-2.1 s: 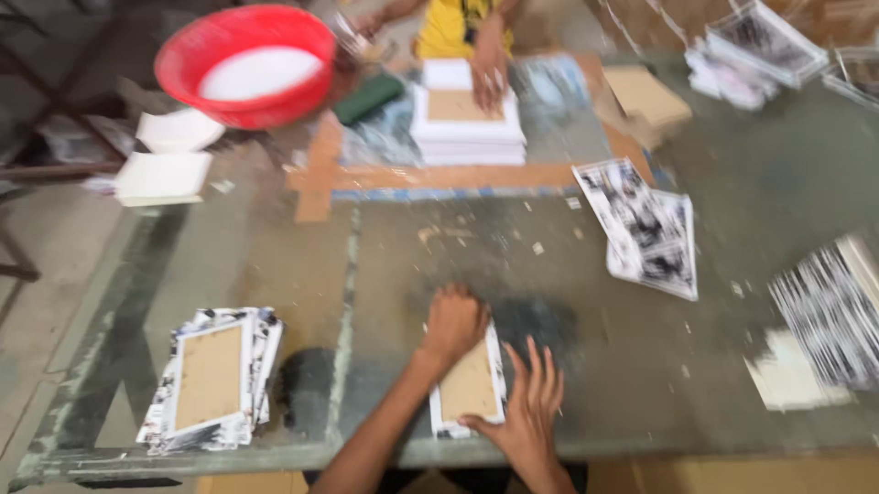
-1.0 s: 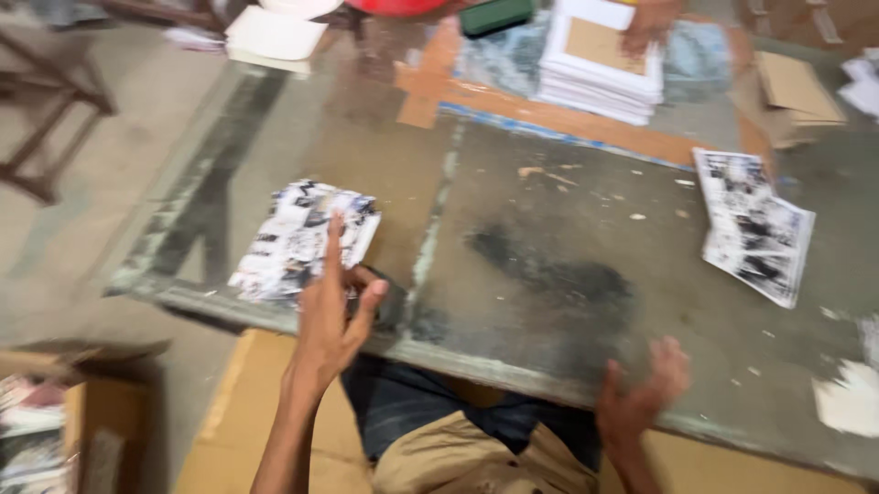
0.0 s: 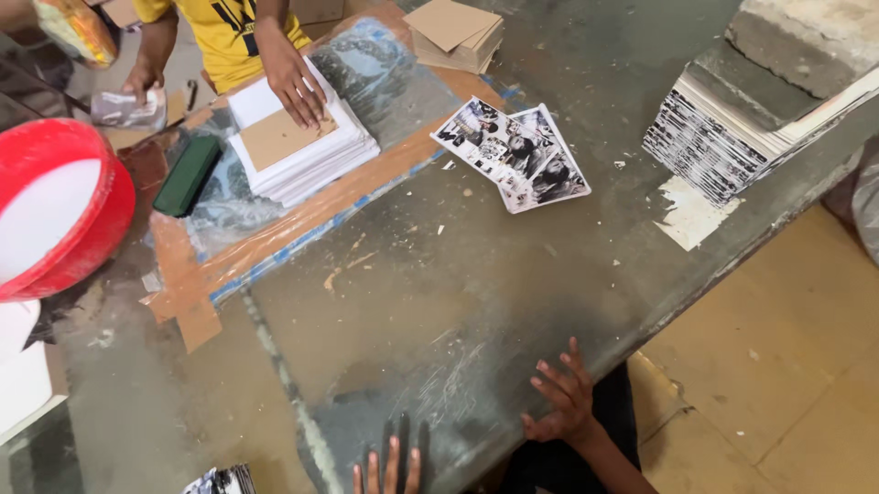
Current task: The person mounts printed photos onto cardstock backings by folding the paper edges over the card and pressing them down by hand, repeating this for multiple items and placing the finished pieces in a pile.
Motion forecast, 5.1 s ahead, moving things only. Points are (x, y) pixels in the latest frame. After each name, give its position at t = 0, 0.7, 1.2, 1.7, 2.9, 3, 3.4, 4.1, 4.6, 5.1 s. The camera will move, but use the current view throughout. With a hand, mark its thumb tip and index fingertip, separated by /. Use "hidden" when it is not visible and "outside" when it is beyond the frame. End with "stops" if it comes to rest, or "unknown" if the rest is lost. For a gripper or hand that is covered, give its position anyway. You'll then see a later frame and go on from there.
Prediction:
photo-covered card: (482, 137) (482, 137) (482, 137) (468, 161) (447, 366) (442, 363) (452, 361) (461, 402) (453, 379) (448, 367)
left hand: (413, 462)/(413, 446) (422, 473)/(416, 450) (411, 466)/(400, 454) (410, 483)/(396, 462) (422, 370)/(416, 338) (412, 367)/(398, 333) (424, 350)/(393, 328) (390, 385)/(392, 342) (418, 375)/(421, 344) (352, 428)/(340, 392)
right hand: (521, 407)/(536, 377) (519, 387)/(520, 353) (495, 218)/(512, 171) (496, 185)/(499, 178) (451, 367)/(431, 332) (450, 365)/(440, 320) (448, 380)/(473, 298) (499, 394)/(491, 375) (475, 344)/(459, 325) (510, 342)/(520, 290)

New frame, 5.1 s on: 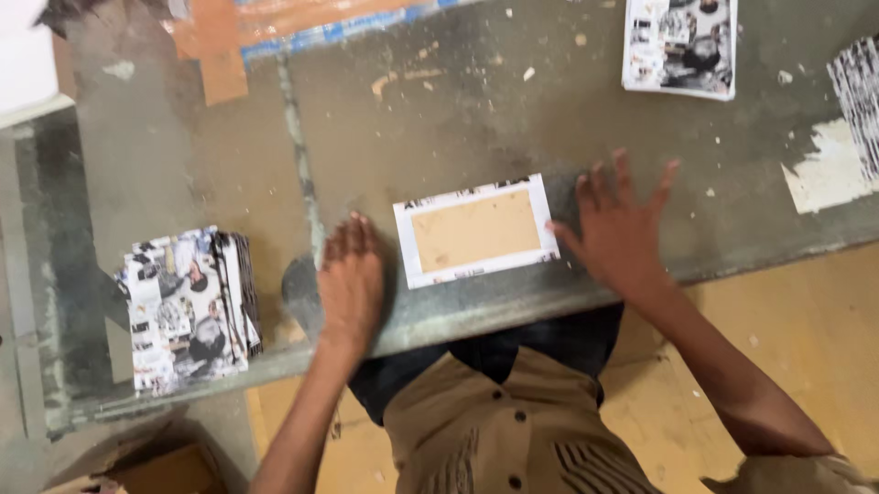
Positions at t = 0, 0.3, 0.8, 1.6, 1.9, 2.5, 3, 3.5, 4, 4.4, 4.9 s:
photo-covered card: (475, 231) (481, 245) (493, 274) (475, 256) (478, 259) (471, 259) (471, 266) (466, 259) (461, 256) (464, 268) (456, 275)
left hand: (363, 253)/(360, 215) (452, 213)/(428, 208) (451, 229)/(468, 237) (435, 181)/(449, 193) (452, 194)/(457, 192) (435, 201)/(444, 190) (449, 222)/(450, 189) (445, 221)/(452, 204) (491, 135)/(473, 81) (497, 171)/(492, 123) (532, 178)/(534, 143)
right hand: (551, 229)/(586, 178) (472, 298)/(514, 198) (535, 226)/(534, 186) (518, 182)/(501, 196) (509, 194)/(498, 195) (502, 198)/(495, 189) (490, 202)/(492, 173) (470, 243)/(464, 185) (458, 265)/(477, 205) (456, 274)/(510, 189) (450, 273)/(521, 185)

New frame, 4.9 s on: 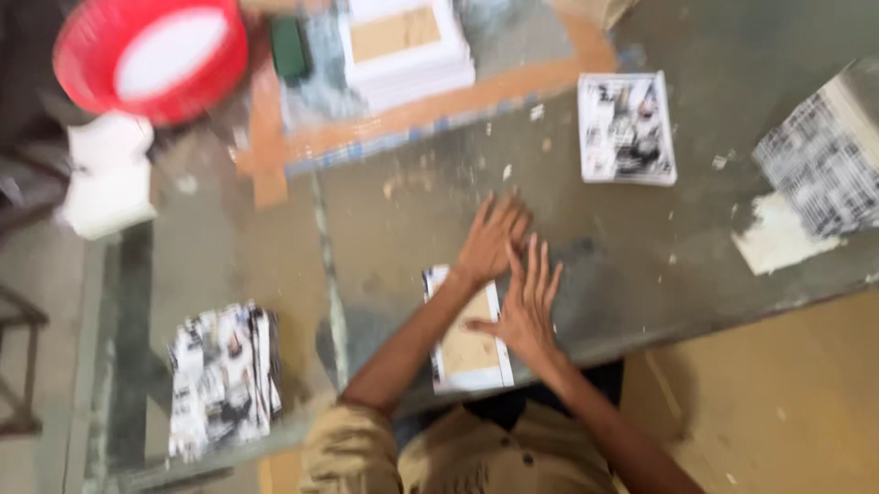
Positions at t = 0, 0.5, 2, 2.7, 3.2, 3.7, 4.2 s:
photo-covered card: (467, 328) (468, 324) (480, 301) (479, 306) (477, 314) (478, 316) (476, 308)
left hand: (528, 237)/(527, 207) (492, 247)/(471, 251) (428, 258)/(453, 275) (450, 266)/(454, 260) (458, 288)/(451, 246) (455, 292)/(461, 263) (457, 285)/(463, 268)
right hand: (460, 325)/(517, 242) (457, 340)/(517, 271) (521, 234)/(493, 247) (501, 259)/(494, 257) (488, 277)/(487, 271) (474, 309)/(468, 254) (471, 311)/(470, 261)

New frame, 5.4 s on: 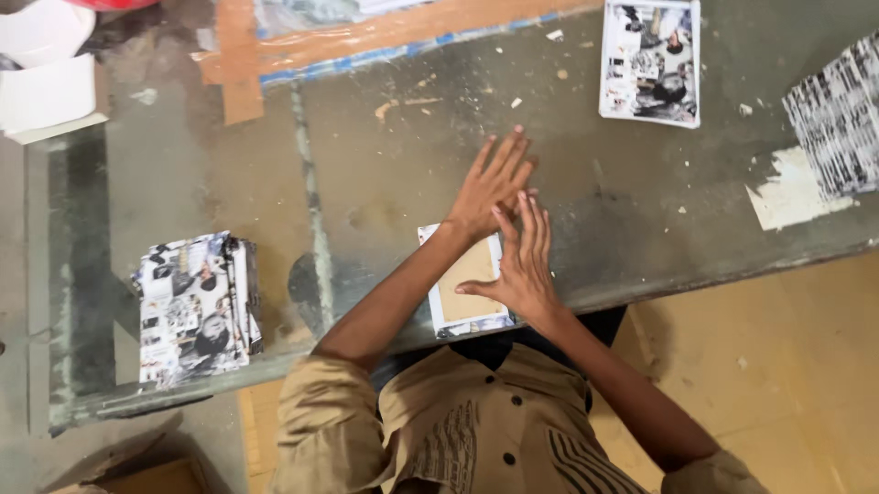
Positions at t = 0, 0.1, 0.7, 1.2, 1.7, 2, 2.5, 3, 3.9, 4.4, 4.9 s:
photo-covered card: (467, 280) (461, 277) (442, 219) (207, 296) (187, 289) (208, 300) hidden hidden hidden hidden hidden
left hand: (537, 193)/(538, 157) (531, 196)/(536, 164) (432, 188)/(417, 181) (155, 351)/(118, 349) (238, 287)/(197, 257) (257, 298)/(227, 267) (419, 312)/(419, 292) (413, 316)/(415, 301) (536, 177)/(535, 171) (630, 92)/(619, 72) (632, 92)/(623, 72)
right hand: (458, 288)/(503, 210) (457, 277)/(502, 211) (481, 295)/(527, 263) (494, 295)/(520, 275) (491, 293)/(510, 274) (513, 280)/(528, 258) (625, 112)/(647, 91) (650, 95)/(655, 91) (634, 113)/(635, 97) (643, 104)/(657, 84) (640, 101)/(654, 87)

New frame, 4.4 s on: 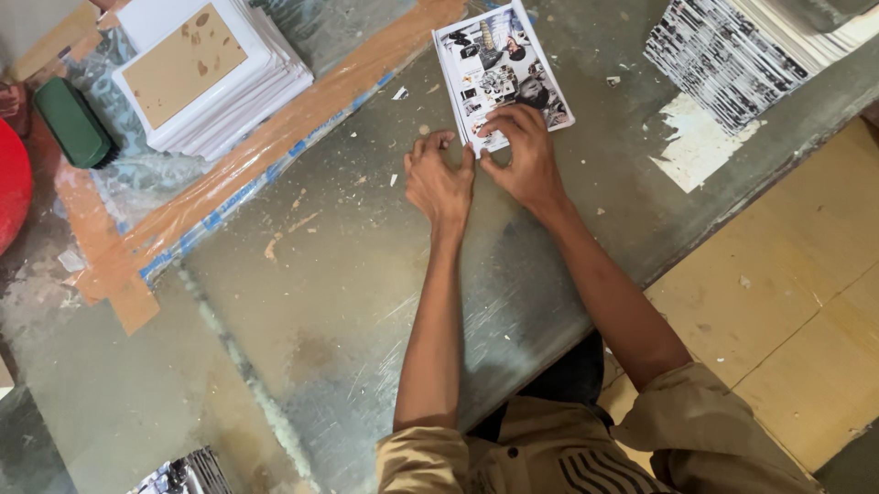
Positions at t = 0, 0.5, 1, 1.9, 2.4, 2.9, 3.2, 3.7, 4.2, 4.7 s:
photo-covered card: (503, 77) (503, 77) (503, 77) (495, 74) (500, 73) (508, 75) (506, 72) (557, 107) (520, 272) (458, 328)
left hand: (468, 149)/(449, 137) (470, 149)/(452, 137) (467, 150)/(450, 139) (473, 153)/(471, 138) (471, 150)/(469, 140) (476, 144)/(456, 125) (482, 152)/(473, 134) (432, 136)/(415, 126) (493, 360)/(492, 315) (489, 397)/(480, 362)
right hand: (485, 155)/(486, 136) (481, 155)/(485, 138) (485, 144)/(490, 134) (487, 141)/(486, 133) (486, 149)/(482, 132) (495, 127)/(489, 116) (509, 113)/(507, 101) (602, 104)/(605, 109) (512, 266)/(514, 241) (479, 339)/(471, 300)

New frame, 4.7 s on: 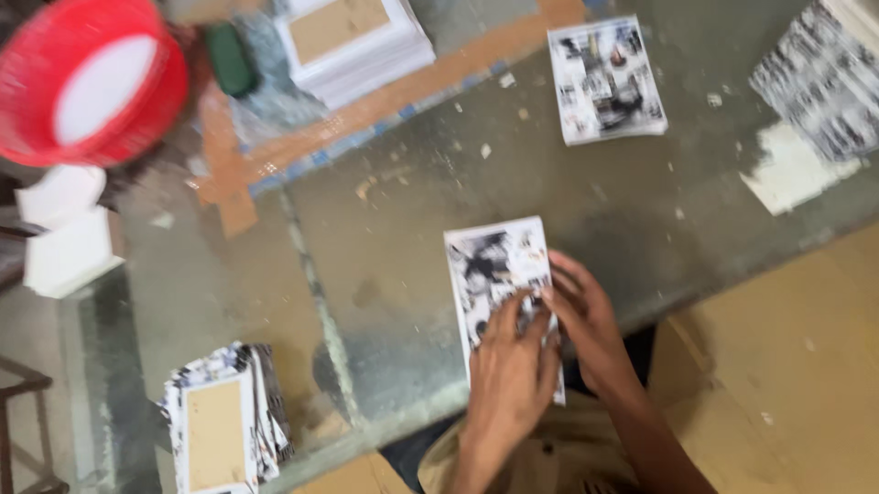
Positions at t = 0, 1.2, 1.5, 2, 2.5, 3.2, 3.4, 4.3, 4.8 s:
photo-covered card: (504, 309) (506, 307) (502, 306) (493, 314) (491, 324) (504, 334) (503, 340) (488, 332) (358, 354)
photo-covered card: hidden hidden hidden hidden hidden hidden hidden (510, 334) (575, 254)
left hand: (548, 338)/(546, 305) (543, 304)/(517, 254) (532, 300)/(504, 257) (504, 297)/(493, 292) (497, 307)/(490, 300) (506, 318)/(497, 308) (506, 319)/(499, 312) (475, 318)/(475, 318) (300, 384)/(312, 345)
right hand: (546, 289)/(544, 256) (539, 279)/(529, 269) (533, 282)/(526, 285) (509, 289)/(508, 288) (509, 294)/(506, 296) (503, 301)/(502, 303) (508, 304)/(506, 305) (518, 300)/(514, 300) (652, 236)/(621, 234)

